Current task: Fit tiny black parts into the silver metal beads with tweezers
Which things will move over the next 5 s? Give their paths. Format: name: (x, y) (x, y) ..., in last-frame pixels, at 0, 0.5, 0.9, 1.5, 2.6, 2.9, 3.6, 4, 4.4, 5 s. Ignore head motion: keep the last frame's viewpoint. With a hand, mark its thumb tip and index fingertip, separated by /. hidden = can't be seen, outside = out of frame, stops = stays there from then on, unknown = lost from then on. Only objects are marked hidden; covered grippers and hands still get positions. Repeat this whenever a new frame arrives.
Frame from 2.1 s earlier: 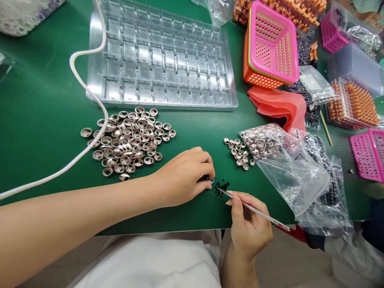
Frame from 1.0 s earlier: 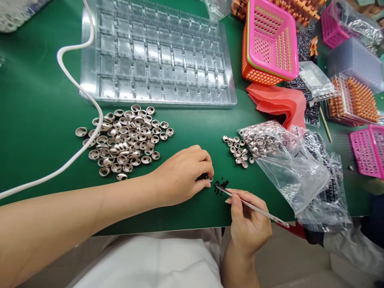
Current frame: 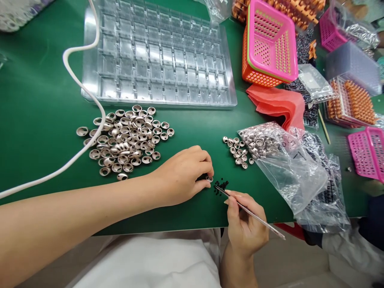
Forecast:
right hand: (229, 200)/(236, 199) (230, 200)/(237, 199) (229, 200)/(237, 199) (228, 200)/(236, 200) (226, 193)/(233, 192) (222, 193)/(230, 192) (224, 195)/(231, 195) (223, 196)/(229, 193) (222, 196)/(228, 193) (224, 196)/(231, 194)

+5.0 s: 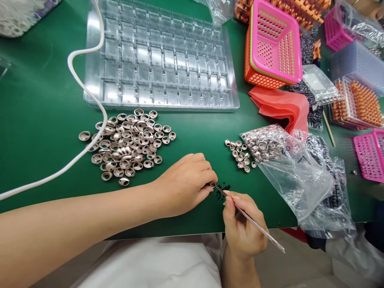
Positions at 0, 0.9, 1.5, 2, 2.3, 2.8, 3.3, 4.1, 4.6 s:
metal tweezers: (250, 218) (246, 217) (245, 216) (250, 219) (259, 207) (297, 208) (268, 215) (252, 210) (251, 210)
right hand: (226, 200)/(233, 200) (223, 200)/(230, 198) (222, 201)/(229, 198) (227, 202)/(236, 201) (246, 202)/(274, 190) (278, 214)/(278, 185) (243, 205)/(239, 196) (225, 196)/(228, 192) (225, 194)/(227, 192)

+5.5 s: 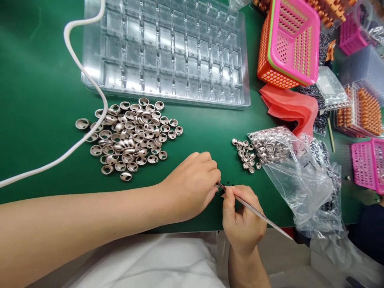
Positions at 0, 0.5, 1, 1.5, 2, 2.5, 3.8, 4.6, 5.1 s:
metal tweezers: (256, 211) (257, 210) (256, 210) (254, 210) (254, 212) (251, 219) (255, 204) (253, 211) (251, 212)
right hand: (228, 191)/(229, 192) (230, 192)/(233, 192) (228, 192)/(231, 190) (228, 191)/(229, 191) (228, 192)/(227, 192) (223, 192)/(221, 191) (227, 190)/(228, 189) (227, 190)/(224, 190) (224, 189)/(221, 189)

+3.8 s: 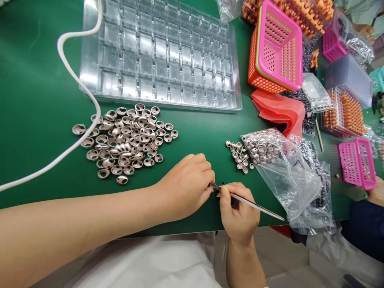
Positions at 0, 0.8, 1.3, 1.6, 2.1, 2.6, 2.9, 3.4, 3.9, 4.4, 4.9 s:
metal tweezers: (248, 202) (246, 209) (244, 210) (249, 201) (248, 204) (243, 204) (275, 213) (263, 208) (262, 212) stops
silver metal bead: hidden hidden hidden hidden hidden hidden hidden hidden (229, 144) (217, 155) (214, 164)
left hand: (211, 186)/(210, 188) (212, 186)/(209, 189) (211, 184)/(208, 191) (211, 186)/(209, 188) (210, 186)/(209, 188) (210, 185)/(208, 187) (209, 186)/(210, 187) (151, 161)/(151, 170) (227, 149)/(229, 140) (214, 159)/(216, 157) (209, 186)/(209, 193)
right hand: (222, 190)/(223, 189) (221, 190)/(218, 190) (219, 190)/(215, 189) (225, 190)/(224, 191) (223, 191)/(224, 191) (221, 189)/(219, 192) (253, 198)/(252, 198) (244, 199)/(242, 197) (242, 202)/(239, 203) (239, 202)/(237, 203) (238, 200)/(238, 201)

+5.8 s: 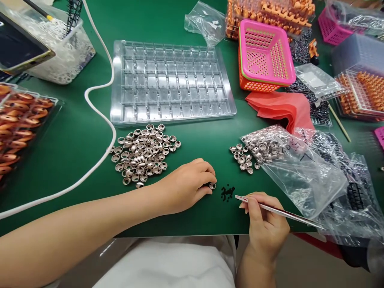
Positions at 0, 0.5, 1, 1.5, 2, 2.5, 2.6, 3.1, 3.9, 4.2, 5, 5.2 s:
metal tweezers: (278, 211) (278, 211) (277, 210) (276, 209) (280, 212) (278, 208) (310, 220) (290, 222) (280, 220) (268, 219) (267, 208) (267, 208)
right hand: (250, 199)/(251, 200) (249, 199)/(249, 199) (249, 198)/(250, 198) (248, 198)/(249, 198) (252, 199)/(249, 197) (272, 221)/(284, 188) (280, 236)/(290, 197) (274, 213)/(272, 204) (257, 211)/(259, 205) (248, 210)/(249, 205) (247, 202)/(249, 196) (247, 201)/(250, 196)

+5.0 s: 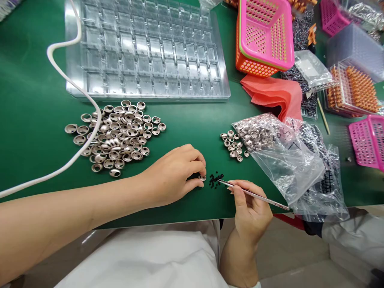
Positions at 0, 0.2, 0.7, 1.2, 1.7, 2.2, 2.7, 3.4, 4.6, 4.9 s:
metal tweezers: (253, 194) (253, 194) (252, 195) (251, 195) (249, 194) (247, 198) (246, 194) (244, 196) (241, 200) (242, 200)
right hand: (235, 189)/(237, 183) (235, 188)/(237, 184) (233, 190)/(236, 185) (232, 190)/(234, 186) (230, 189)/(232, 185) (228, 192)/(230, 190) (227, 190)/(230, 186) (225, 192)/(227, 187) (222, 196)/(224, 192) (223, 195)/(225, 191)

